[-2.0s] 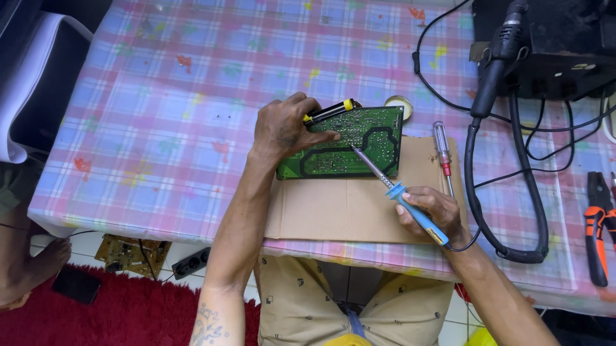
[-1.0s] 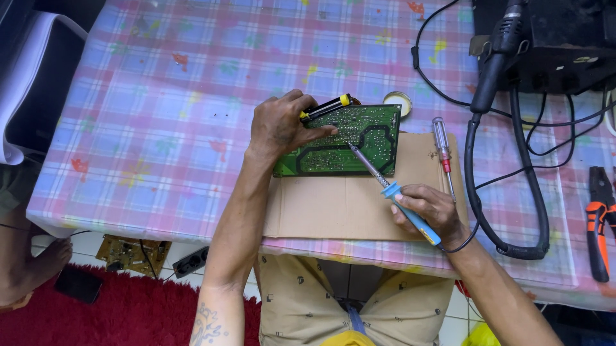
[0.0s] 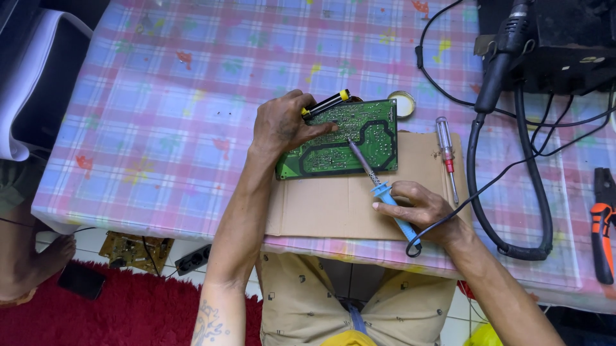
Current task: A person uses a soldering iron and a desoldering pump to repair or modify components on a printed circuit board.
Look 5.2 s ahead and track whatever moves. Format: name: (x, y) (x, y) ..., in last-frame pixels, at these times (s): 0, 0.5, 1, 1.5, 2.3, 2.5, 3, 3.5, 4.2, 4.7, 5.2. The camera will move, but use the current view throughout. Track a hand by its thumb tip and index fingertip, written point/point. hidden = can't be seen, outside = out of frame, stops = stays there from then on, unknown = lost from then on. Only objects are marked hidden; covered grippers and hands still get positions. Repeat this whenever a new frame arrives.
blue-handled soldering iron: (383, 193) (389, 191) (392, 187) (402, 174) (405, 173) (406, 174) (405, 173) (404, 174) (397, 182) stops
right hand: (390, 209)/(376, 208) (390, 209)/(385, 203) (394, 208)/(399, 190) (416, 189)/(414, 173) (412, 186)/(414, 170) (410, 184)/(415, 170) (410, 182)/(414, 170) (408, 186)/(412, 173) (399, 196)/(400, 185) stops

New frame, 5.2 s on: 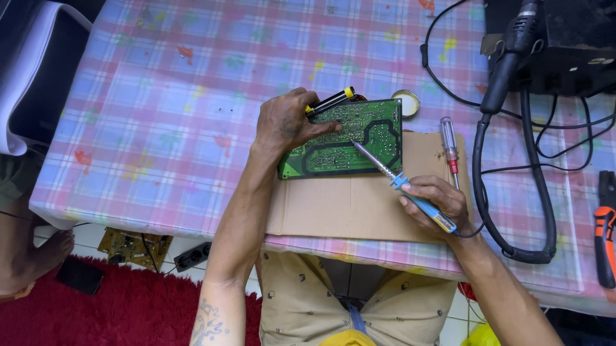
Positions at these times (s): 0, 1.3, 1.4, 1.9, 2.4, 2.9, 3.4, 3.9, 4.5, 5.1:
blue-handled soldering iron: (401, 184) (403, 186) (403, 187) (407, 178) (412, 177) (414, 175) (415, 174) (409, 169) stops
right hand: (403, 198)/(404, 189) (401, 202)/(406, 188) (402, 201)/(405, 189) (407, 193)/(413, 180) (417, 189)/(423, 176) (416, 187)/(423, 174) (416, 183)/(423, 169) (418, 176)/(423, 165) stops

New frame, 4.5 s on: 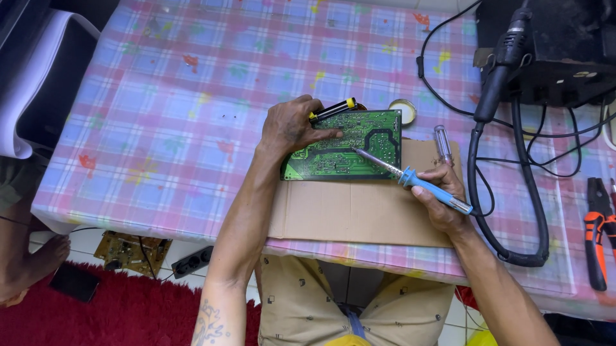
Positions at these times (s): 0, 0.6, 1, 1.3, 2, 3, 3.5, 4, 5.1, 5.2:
right hand: (417, 184)/(423, 174) (415, 183)/(422, 174) (415, 189)/(422, 179) (411, 202)/(417, 194) (414, 198)/(418, 188) (413, 195)/(418, 186) (419, 189)/(423, 180) (421, 186)/(426, 177) (417, 180)/(425, 173) (415, 180)/(424, 171)

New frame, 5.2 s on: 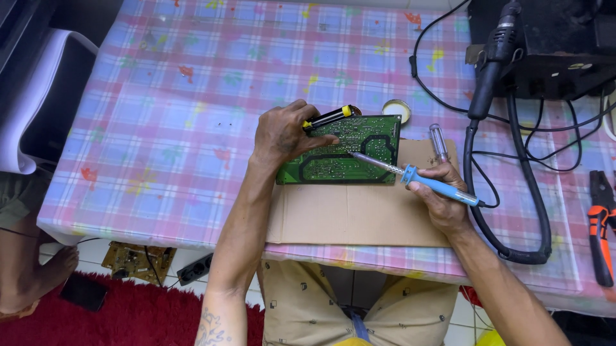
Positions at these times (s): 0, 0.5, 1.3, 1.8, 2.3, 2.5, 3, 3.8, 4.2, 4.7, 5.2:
black and yellow desoldering pump: (317, 121) (316, 121) (317, 120) (317, 120) (317, 120) (318, 122) (318, 122) (320, 127) (309, 98) (305, 116) (306, 108)
left hand: (338, 139)/(315, 121) (337, 139)/(315, 120) (337, 141)/(316, 122) (338, 140)/(315, 123) (339, 141)/(316, 122) (338, 142)/(316, 125) (338, 143)/(316, 124) (339, 148)/(317, 133) (318, 101)/(312, 103) (328, 130)/(302, 127) (304, 103)/(305, 127)
right hand: (409, 180)/(419, 171) (401, 186)/(413, 177) (407, 184)/(418, 178) (410, 185)/(420, 180) (410, 183)/(420, 179) (411, 181)/(421, 176) (409, 183)/(419, 178) (409, 185)/(419, 180) (410, 185)/(421, 179) (407, 188)/(417, 182) (406, 189)/(417, 184)

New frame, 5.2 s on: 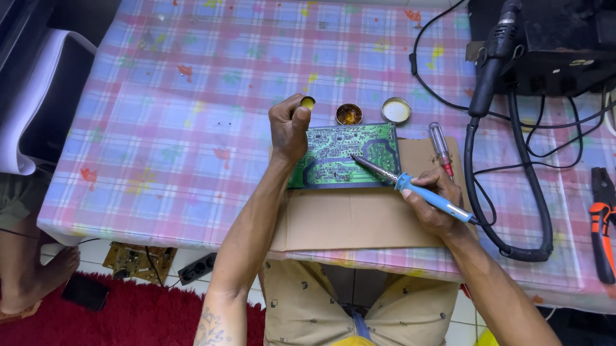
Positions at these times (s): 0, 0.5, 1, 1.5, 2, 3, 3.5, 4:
black and yellow desoldering pump: (304, 107) (289, 107) (290, 106) (302, 110) (305, 111) (287, 117) (289, 114) (324, 110)
left hand: (303, 102)/(304, 126) (284, 95)/(293, 92) (281, 93)/(291, 85) (292, 95)/(308, 100) (287, 93)/(319, 113) (243, 126)/(297, 133) (267, 101)/(294, 129) (312, 96)/(333, 118)

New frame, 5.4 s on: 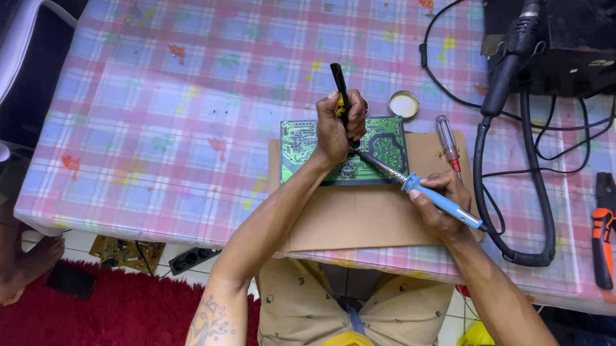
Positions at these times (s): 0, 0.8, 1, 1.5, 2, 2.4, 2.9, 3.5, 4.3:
blue-handled soldering iron: (412, 185) (424, 183) (427, 181) (438, 139) (415, 131) (401, 138) (395, 142) (419, 135) (412, 137)
black and yellow desoldering pump: (345, 105) (315, 94) (307, 95) (338, 128) (349, 136) (343, 137) (322, 123) (314, 98) (322, 101)
left hand: (335, 91)/(352, 117) (287, 95)/(330, 103) (282, 99)/(324, 111) (277, 122)/(342, 148) (282, 136)/(347, 154) (315, 135)/(345, 156) (295, 110)/(320, 123) (262, 101)/(322, 107) (289, 93)/(329, 99)
right hand: (414, 187)/(426, 185) (430, 185)/(439, 182) (435, 183)/(444, 179) (414, 160)/(419, 144) (389, 150)/(396, 144) (379, 161)/(384, 154) (373, 162)/(378, 157) (407, 150)/(406, 138) (402, 149)/(400, 141)

